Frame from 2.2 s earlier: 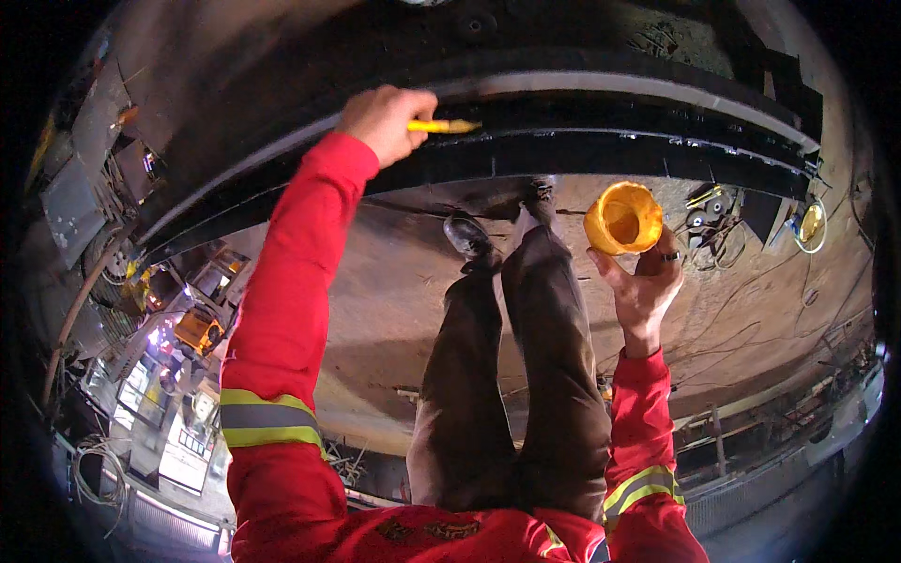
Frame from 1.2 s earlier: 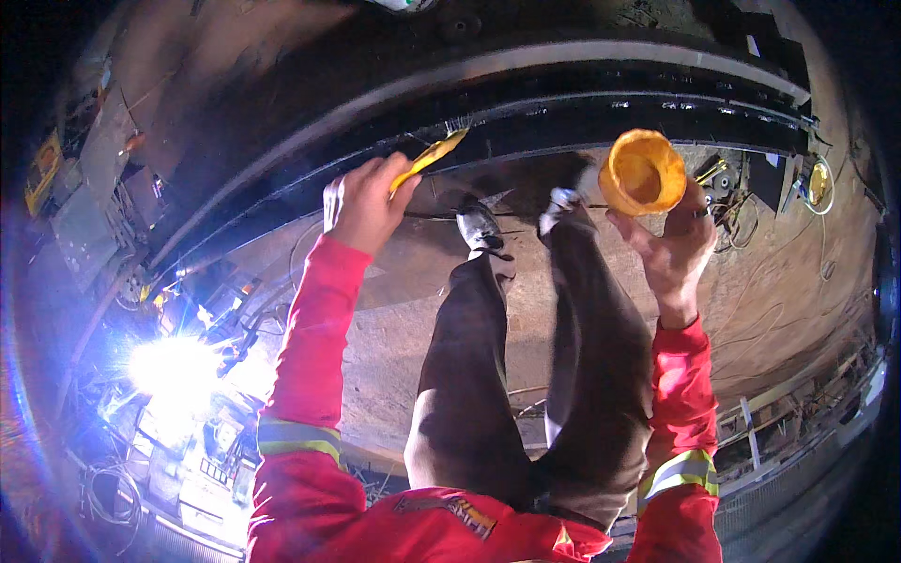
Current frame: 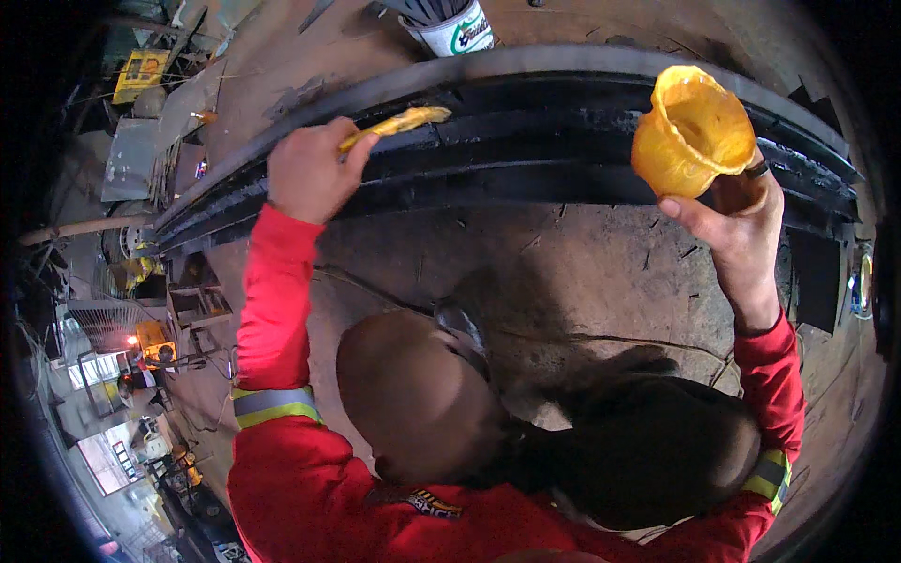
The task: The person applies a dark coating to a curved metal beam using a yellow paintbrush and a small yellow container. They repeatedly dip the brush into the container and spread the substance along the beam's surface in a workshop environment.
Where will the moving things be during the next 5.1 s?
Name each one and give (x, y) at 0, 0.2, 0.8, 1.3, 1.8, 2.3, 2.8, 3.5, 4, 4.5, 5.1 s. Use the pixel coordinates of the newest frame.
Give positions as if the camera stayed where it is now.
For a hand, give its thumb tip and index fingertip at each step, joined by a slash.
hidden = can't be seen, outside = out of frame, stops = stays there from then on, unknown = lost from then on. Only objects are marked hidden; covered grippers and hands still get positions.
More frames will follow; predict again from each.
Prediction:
yellow paintbrush: (389, 127) (369, 144) (415, 124) (390, 129) (353, 112) (601, 166) (538, 143) (501, 119) (519, 113) outside (433, 91)
small yellow container: (691, 134) (701, 146) (687, 134) (682, 139) (631, 147) (614, 169) (621, 162) (659, 132) (660, 129) (666, 128) (706, 127)
left hand: (371, 143)/(351, 142) (353, 165)/(339, 161) (398, 145)/(379, 145) (375, 153)/(360, 146) (316, 146)/(307, 123) (552, 164)/(581, 138) (502, 158)/(493, 132) (443, 139)/(439, 120) (465, 127)/(455, 107) (358, 34)/(353, 3) (405, 119)/(398, 106)
right hand: (665, 206)/(692, 124) (665, 214)/(696, 136) (661, 193)/(686, 131) (656, 196)/(682, 134) (629, 201)/(655, 135) (627, 209)/(646, 149) (626, 208)/(650, 149) (646, 184)/(678, 142) (647, 178)/(676, 136) (649, 173)/(677, 137) (684, 168)/(712, 132)

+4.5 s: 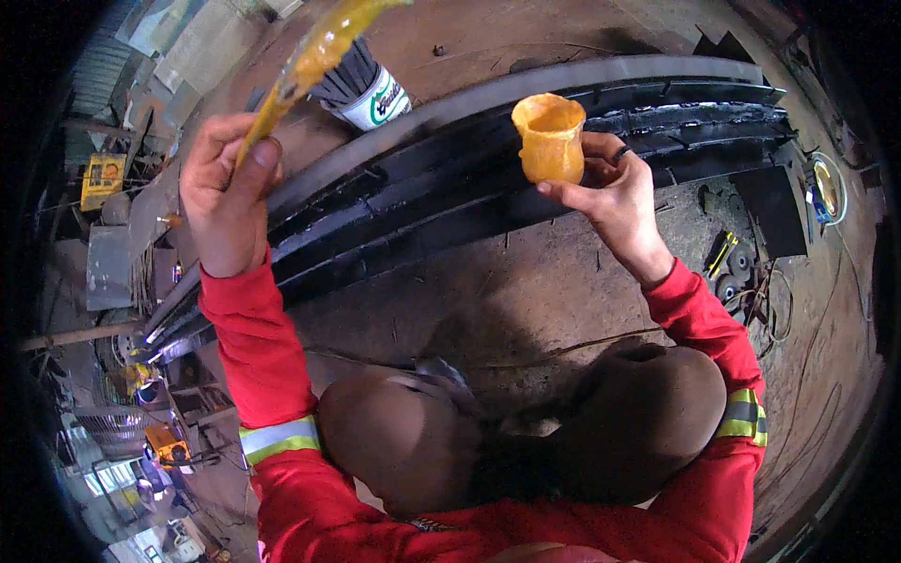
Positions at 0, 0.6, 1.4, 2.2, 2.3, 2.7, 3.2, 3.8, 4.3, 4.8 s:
yellow paintbrush: (298, 77) (348, 175) (346, 191) (375, 173) (395, 163) (382, 181) (345, 174) (319, 175) (311, 212) (347, 204)
small yellow container: (550, 139) (585, 123) (578, 134) (589, 129) (590, 128) (606, 131) (606, 133) (601, 133) stops
left hand: (269, 153)/(260, 126) (332, 205)/(323, 195) (326, 212)/(316, 204) (358, 189)/(347, 183) (377, 181)/(366, 173) (366, 197)/(353, 192) (324, 191)/(312, 188) (293, 193)/(286, 196) (282, 230)/(278, 241) (337, 220)/(324, 213)
right hand: (544, 186)/(566, 142) (573, 169)/(596, 124) (568, 181)/(588, 134) (578, 179)/(600, 132) (577, 179)/(600, 131) (589, 180)/(612, 132) (590, 183)/(613, 134) (585, 182)/(608, 135) (584, 183)/(604, 135) (582, 189)/(606, 138)

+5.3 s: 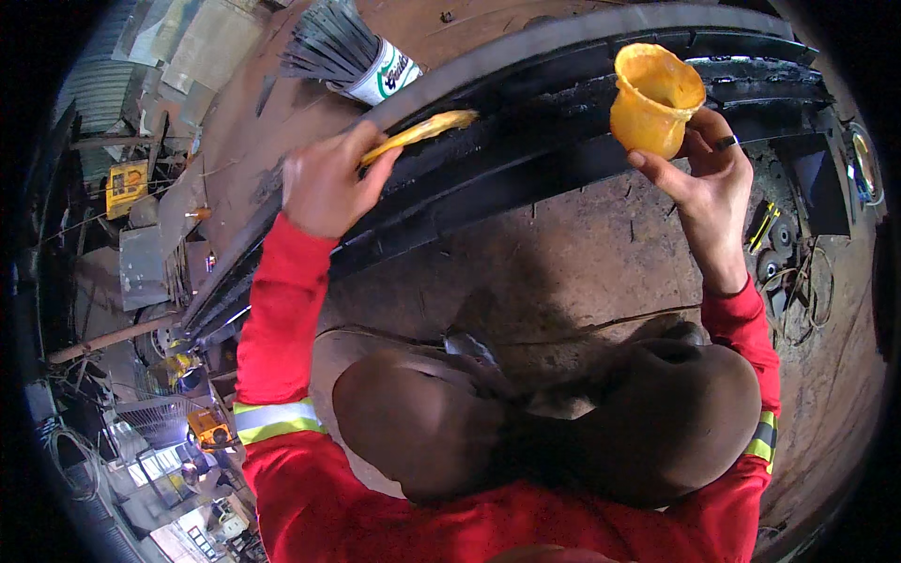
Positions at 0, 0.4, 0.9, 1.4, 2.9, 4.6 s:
yellow paintbrush: (410, 137) (410, 144) (373, 118) (340, 157) (453, 104) (415, 126)
small yellow container: (655, 101) (699, 123) (689, 125) (680, 128) (687, 146) (692, 157)
left hand: (400, 148)/(382, 140) (396, 159)/(378, 156) (347, 141)/(333, 158) (310, 169)/(305, 190) (438, 124)/(427, 117) (390, 158)/(372, 147)
right hand: (633, 157)/(663, 105) (670, 170)/(704, 125) (663, 176)/(695, 130) (662, 175)/(688, 128) (663, 191)/(697, 145) (668, 201)/(702, 152)

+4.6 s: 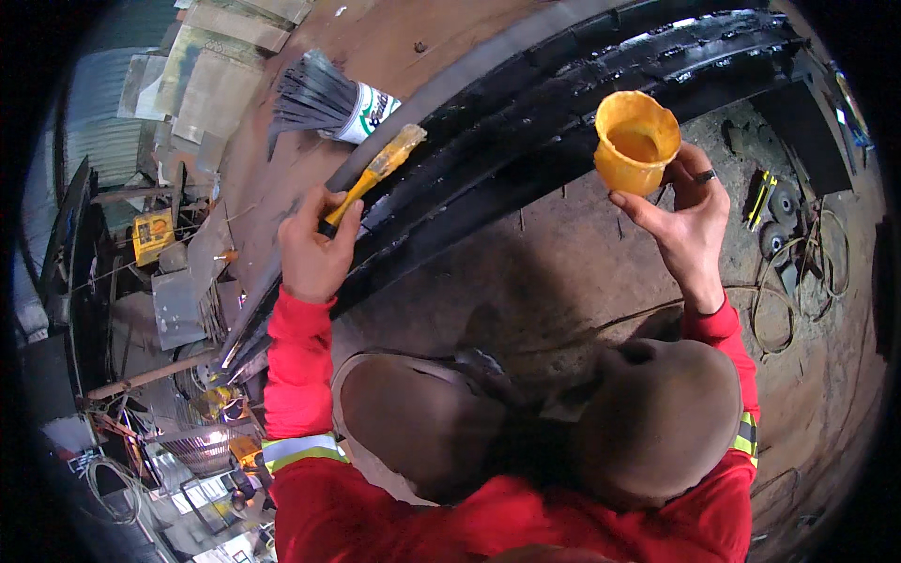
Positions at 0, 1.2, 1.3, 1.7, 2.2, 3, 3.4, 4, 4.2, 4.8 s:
yellow paintbrush: (374, 172) (533, 161) (512, 156) (524, 152) (450, 119) (440, 126) (436, 113) (457, 113) (496, 94) (510, 62)
small yellow container: (635, 144) (599, 171) (605, 163) (606, 158) (638, 131) (660, 123) (667, 122) (661, 125) (676, 121) (674, 122)
left hand: (357, 203)/(342, 197) (511, 178)/(507, 149) (471, 174)/(466, 146) (480, 179)/(460, 158) (389, 162)/(372, 140) (412, 152)/(399, 144) (406, 132)/(396, 129) (439, 128)/(421, 130) (478, 108)/(463, 106) (499, 82)/(478, 81)
right hand: (615, 195)/(648, 135) (614, 207)/(633, 148) (616, 206)/(637, 147) (609, 201)/(636, 145) (630, 174)/(662, 135) (644, 168)/(681, 125) (652, 165)/(688, 126) (649, 173)/(688, 128) (660, 166)/(699, 126) (660, 167)/(697, 128)

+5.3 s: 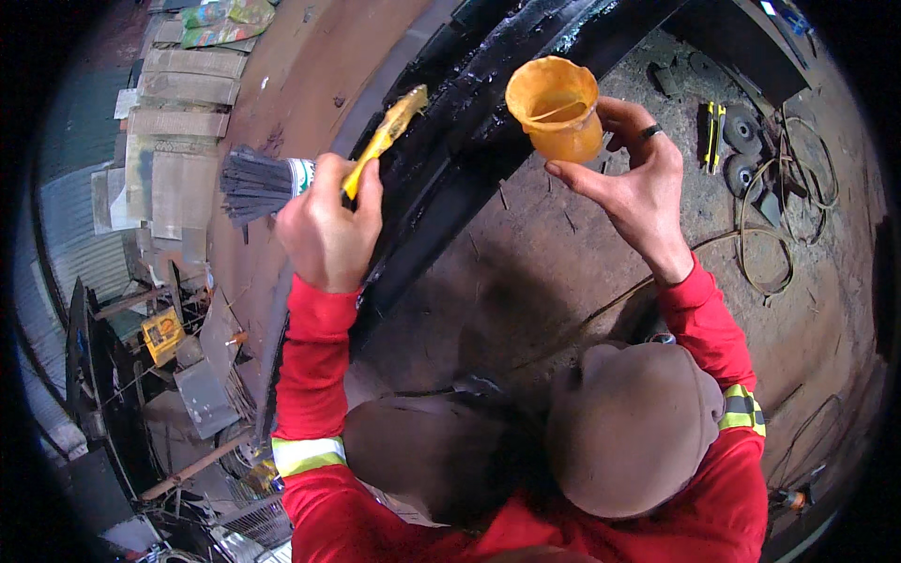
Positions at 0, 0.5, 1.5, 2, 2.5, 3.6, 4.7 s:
yellow paintbrush: (380, 142) (378, 163) (374, 152) (330, 195) (332, 137) (326, 167) (359, 147)
small yellow container: (555, 111) (568, 112) (551, 130) (558, 127) (554, 126) outside outside
left hand: (373, 159)/(354, 169) (360, 192)/(349, 184) (351, 187)/(344, 181) (318, 221)/(305, 218) (325, 164)/(306, 167) (310, 184)/(314, 177) (342, 148)/(352, 164)
right hand: (559, 162)/(591, 102) (564, 166)/(593, 106) (551, 182)/(577, 119) stops

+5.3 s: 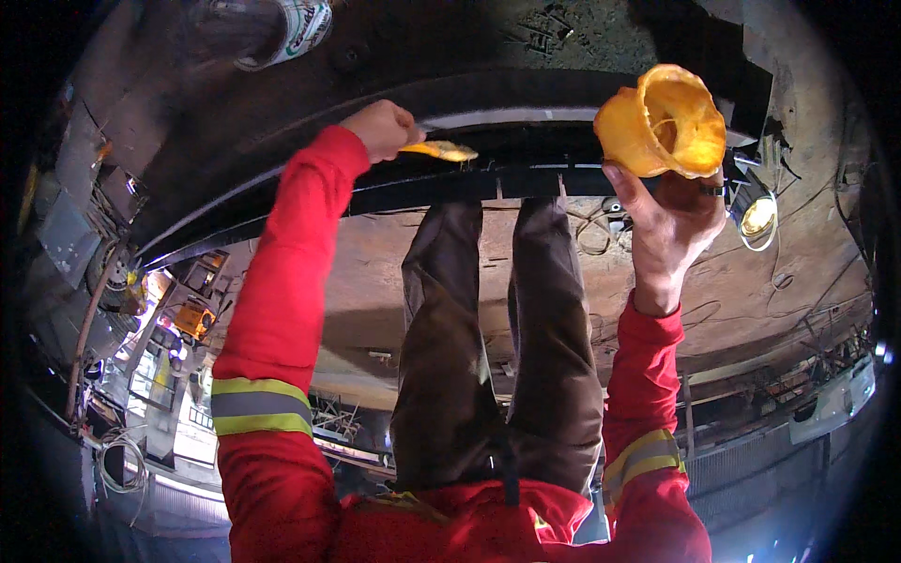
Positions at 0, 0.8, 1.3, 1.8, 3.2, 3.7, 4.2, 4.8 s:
yellow paintbrush: (434, 148) (350, 180) (414, 152) hidden (333, 179) (312, 172) (305, 189) (311, 181)
small yellow container: (660, 124) (667, 116) (656, 105) (602, 105) (546, 103) (553, 107) (531, 112) (537, 113)
left hand: (428, 135)/(414, 147) (340, 172)/(327, 171) (400, 147)/(386, 142) (356, 165)/(356, 161) (321, 173)/(318, 166) (301, 174)/(296, 166) (295, 196)/(294, 185) (300, 190)/(299, 176)
right hand: (609, 169)/(671, 122) (620, 159)/(677, 111) (609, 148)/(670, 101) (559, 153)/(618, 102) (511, 154)/(562, 97) (518, 158)/(570, 105) (497, 163)/(549, 107) (502, 163)/(557, 111)

